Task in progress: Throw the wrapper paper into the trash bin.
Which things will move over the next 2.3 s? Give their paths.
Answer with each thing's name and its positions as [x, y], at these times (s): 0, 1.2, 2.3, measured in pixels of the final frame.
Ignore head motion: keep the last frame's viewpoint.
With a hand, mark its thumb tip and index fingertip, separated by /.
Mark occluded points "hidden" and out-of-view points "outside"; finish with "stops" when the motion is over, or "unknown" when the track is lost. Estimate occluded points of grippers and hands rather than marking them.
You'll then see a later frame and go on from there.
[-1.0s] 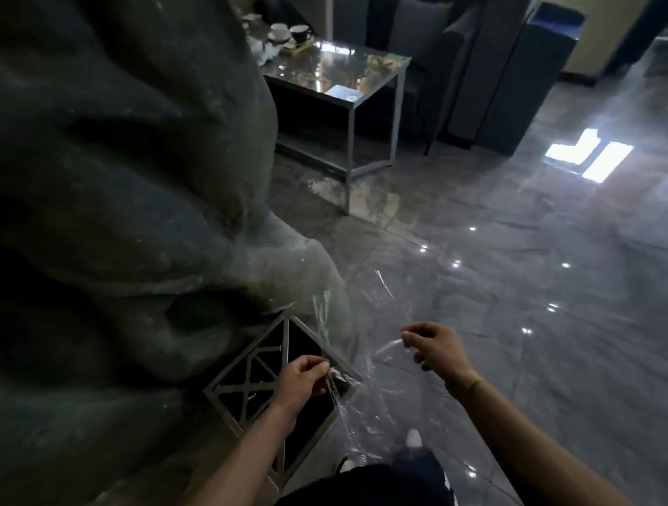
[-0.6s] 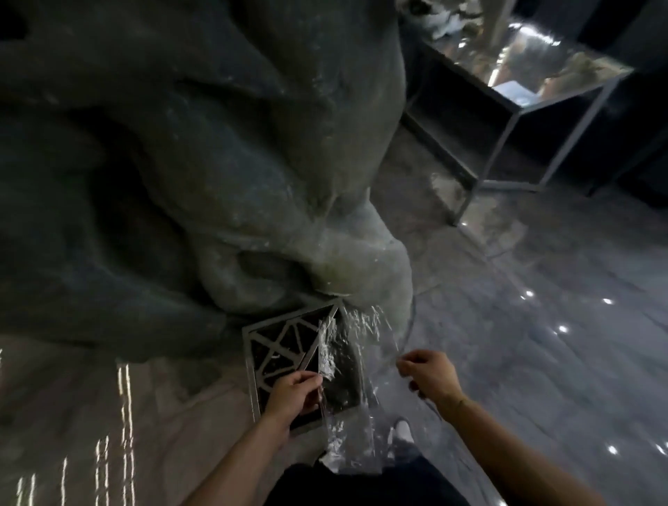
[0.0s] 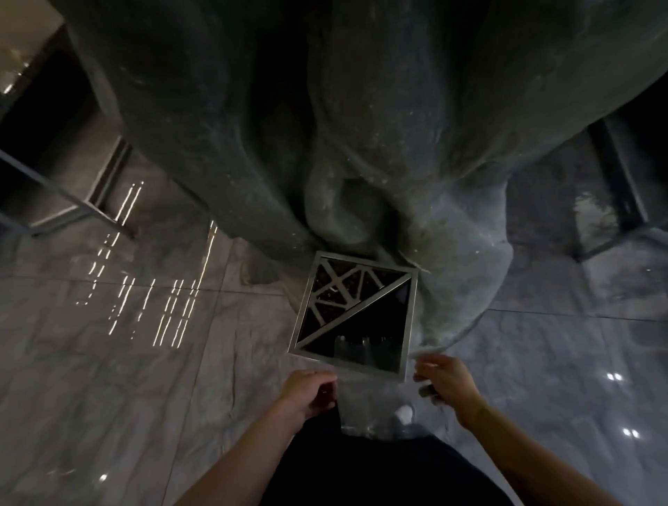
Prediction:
clear plastic wrapper: [373, 386] [361, 351] [356, 360]
left hand: [337, 378]/[336, 379] [334, 350]/[337, 346] [327, 357]/[331, 348]
right hand: [421, 368]/[413, 362] [392, 351]/[384, 347] [383, 367]/[380, 355]

